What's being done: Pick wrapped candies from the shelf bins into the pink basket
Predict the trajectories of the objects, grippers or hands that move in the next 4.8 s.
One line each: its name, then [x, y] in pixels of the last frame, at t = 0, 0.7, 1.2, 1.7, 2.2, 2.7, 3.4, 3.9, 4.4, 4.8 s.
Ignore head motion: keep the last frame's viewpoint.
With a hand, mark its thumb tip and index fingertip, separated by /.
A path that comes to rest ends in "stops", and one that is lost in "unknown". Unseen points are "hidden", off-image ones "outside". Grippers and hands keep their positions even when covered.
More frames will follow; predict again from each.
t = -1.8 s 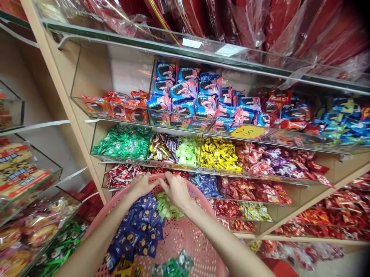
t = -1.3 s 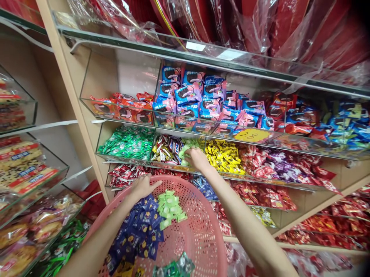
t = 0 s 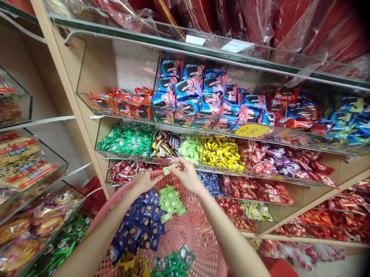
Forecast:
pink perforated plastic basket: [159, 232] [157, 237] [156, 239] [156, 240] [157, 239] [157, 236] [158, 231] stops
light green wrapped candy: [167, 170] [172, 183] [171, 194] hidden hidden hidden hidden hidden hidden hidden
right hand: [170, 167]/[171, 164] [173, 187]/[172, 182] [173, 195]/[171, 193] [171, 198]/[169, 195] [170, 232]/[165, 219] [170, 235]/[169, 224] [171, 227]/[171, 214] [184, 156]/[185, 155] [184, 151]/[185, 151] [189, 146]/[189, 148]

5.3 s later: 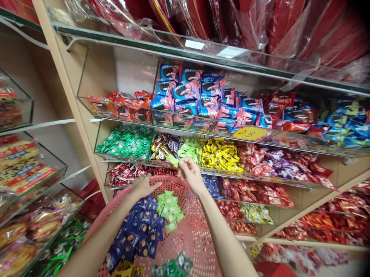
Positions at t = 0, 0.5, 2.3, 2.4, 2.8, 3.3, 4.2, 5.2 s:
light green wrapped candy: [173, 160] [172, 171] hidden hidden hidden hidden hidden hidden
right hand: [182, 161]/[181, 163] [179, 171]/[180, 173] [177, 192]/[171, 194] [177, 193]/[171, 195] [173, 192]/[169, 194] [172, 186]/[169, 187] [185, 141]/[181, 137] [182, 152]/[180, 140]

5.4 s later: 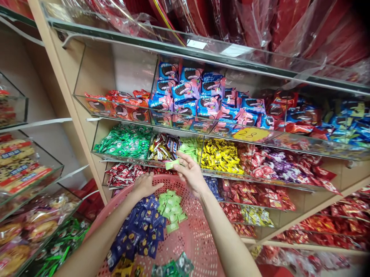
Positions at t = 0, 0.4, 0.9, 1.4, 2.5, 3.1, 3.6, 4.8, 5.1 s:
pink perforated plastic basket: [157, 235] [156, 240] [155, 242] [154, 243] [153, 245] [153, 240] [156, 237] stops
light green wrapped candy: [172, 164] [170, 173] [167, 175] [170, 193] hidden hidden hidden hidden hidden
light green wrapped candy: hidden hidden hidden hidden hidden hidden hidden [181, 152] [178, 161]
right hand: [175, 165]/[176, 153] [175, 174]/[174, 166] [172, 180]/[170, 171] [173, 193]/[170, 190] [168, 201]/[162, 200] [165, 200]/[162, 195] [178, 159]/[178, 161] [184, 151]/[180, 147] [184, 168]/[179, 163]

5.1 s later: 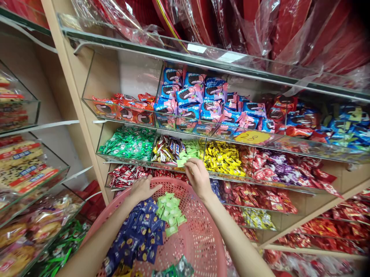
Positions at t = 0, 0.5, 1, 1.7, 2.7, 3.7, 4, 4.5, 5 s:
light green wrapped candy: [182, 162] [178, 170] hidden hidden hidden hidden hidden hidden hidden
right hand: [187, 169]/[183, 164] [182, 177]/[177, 171] [173, 193]/[168, 193] [163, 196]/[164, 195] [168, 194]/[166, 192] [185, 155]/[180, 152] [185, 155]/[180, 152] [186, 155]/[183, 153] [188, 153]/[184, 154]

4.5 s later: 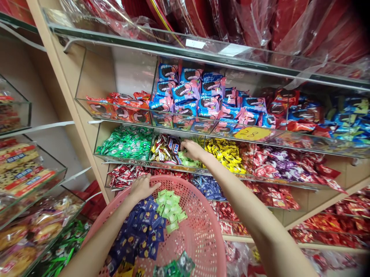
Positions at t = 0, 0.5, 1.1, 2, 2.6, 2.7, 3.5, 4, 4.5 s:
light green wrapped candy: hidden hidden [178, 172] [169, 209] hidden hidden hidden hidden hidden
right hand: [185, 153]/[182, 151] [187, 151]/[182, 153] [182, 175]/[179, 174] [179, 216]/[172, 216] [171, 191]/[172, 193] [175, 170]/[173, 171] [176, 154]/[176, 145] [176, 147]/[175, 143] [181, 151]/[179, 147]

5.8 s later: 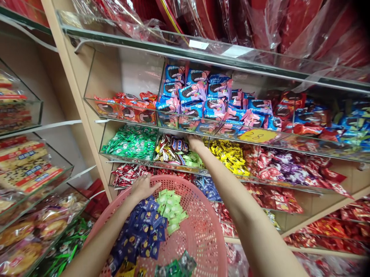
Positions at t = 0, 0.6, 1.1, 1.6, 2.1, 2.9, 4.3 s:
right hand: [192, 142]/[187, 138] [193, 139]/[189, 135] [191, 145]/[190, 136] [183, 167]/[183, 154] [181, 172]/[178, 162] unknown

